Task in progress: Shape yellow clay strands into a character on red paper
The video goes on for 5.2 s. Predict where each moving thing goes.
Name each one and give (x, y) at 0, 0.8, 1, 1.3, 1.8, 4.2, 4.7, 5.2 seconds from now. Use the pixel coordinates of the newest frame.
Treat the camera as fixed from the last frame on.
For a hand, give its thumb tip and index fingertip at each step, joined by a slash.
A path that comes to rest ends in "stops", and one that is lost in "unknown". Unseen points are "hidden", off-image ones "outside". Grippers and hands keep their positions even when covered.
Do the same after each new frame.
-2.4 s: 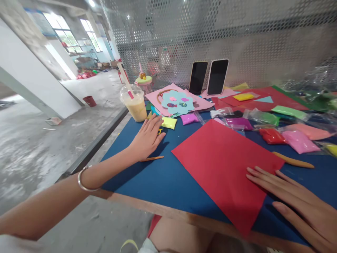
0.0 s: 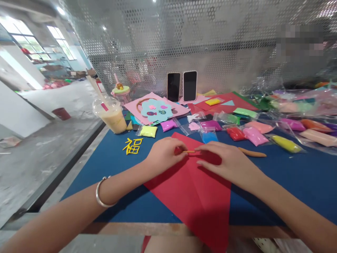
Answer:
thin orange-yellow clay strand: (191, 152) (182, 153) (182, 153) (188, 152) (185, 152) (226, 127) (225, 129) (224, 131)
left hand: (186, 153)/(186, 154) (176, 155)/(176, 154) (178, 157)/(175, 155) (183, 160)/(185, 153) (178, 155)/(181, 151) (231, 116)/(226, 100) unknown
right hand: (200, 160)/(196, 153) (191, 152)/(190, 154) (192, 151)/(191, 153) (195, 150)/(193, 151) (192, 151)/(189, 153) unknown

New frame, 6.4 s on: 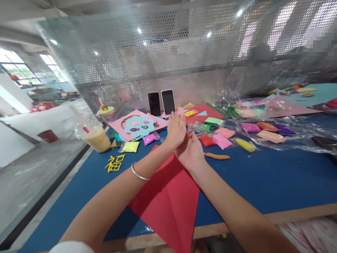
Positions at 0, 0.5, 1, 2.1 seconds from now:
left hand: (184, 115)/(177, 113) (187, 108)/(188, 105) (200, 129)/(191, 117) (209, 118)/(198, 105)
right hand: (190, 131)/(180, 121) (195, 130)/(185, 120) (205, 127)/(189, 114) (204, 126)/(193, 114)

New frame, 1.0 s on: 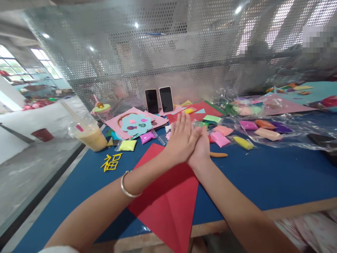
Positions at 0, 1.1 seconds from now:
left hand: (198, 127)/(189, 115) (207, 116)/(196, 103)

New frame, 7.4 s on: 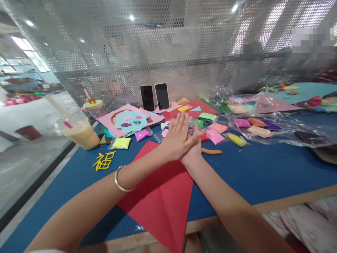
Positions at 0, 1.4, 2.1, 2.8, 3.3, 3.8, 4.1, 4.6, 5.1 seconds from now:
thin orange-yellow clay strand: hidden (182, 135) (183, 137) (171, 138) (140, 158) (95, 198) stops
left hand: (200, 131)/(189, 114) (178, 112)/(177, 105) (184, 124)/(184, 114) (165, 141)/(168, 138) (135, 160)/(139, 159) (84, 195)/(93, 182) (114, 180)/(117, 159) (112, 180)/(116, 158) (134, 200)/(134, 166)
right hand: (197, 124)/(182, 111) (186, 125)/(174, 116) (190, 124)/(176, 117) (179, 116)/(167, 117) (150, 161)/(147, 146) (168, 192)/(163, 167) stops

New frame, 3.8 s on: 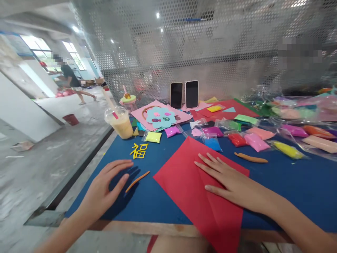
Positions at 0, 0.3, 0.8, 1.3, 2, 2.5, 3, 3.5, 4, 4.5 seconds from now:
thin orange-yellow clay strand: (137, 181) (137, 181) (137, 181) (137, 181) (137, 181) (137, 181) (137, 181) (140, 177) (162, 161) (196, 148)
red square paper sheet: (201, 184) (201, 184) (201, 184) (201, 184) (201, 184) (201, 184) (201, 184) (207, 195) (205, 181) (208, 149)
left hand: (130, 175)/(135, 166) (152, 168)/(153, 149) (149, 167)/(153, 148) (169, 189)/(169, 158) (165, 181)/(165, 151) (169, 190)/(172, 157) (147, 161)/(149, 149) (143, 179)/(141, 177) (163, 162)/(160, 162) (199, 150)/(201, 151)
right hand: (205, 189)/(196, 164) (208, 190)/(199, 165) (208, 188)/(199, 165) (208, 188)/(198, 165) (208, 186)/(198, 165) (208, 186)/(197, 164) (207, 175)/(201, 156) (203, 162)/(198, 149) (201, 179)/(190, 160) (205, 148)/(199, 148)

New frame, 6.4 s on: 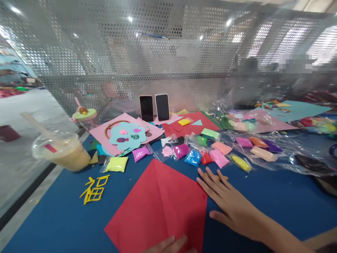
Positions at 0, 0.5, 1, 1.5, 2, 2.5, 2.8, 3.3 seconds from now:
thin orange-yellow clay strand: hidden hidden hidden (240, 213) (214, 207) (169, 200) (139, 169) (134, 172)
red square paper sheet: (162, 211) (162, 211) (162, 211) (162, 211) (162, 211) (162, 211) (162, 211) (175, 222)
right hand: (206, 214)/(196, 182) (208, 220)/(198, 186) (205, 216)/(194, 182) (250, 213)/(236, 199) (222, 208)/(216, 207) (179, 200)/(175, 192) (188, 217)/(177, 189) (210, 228)/(194, 202)

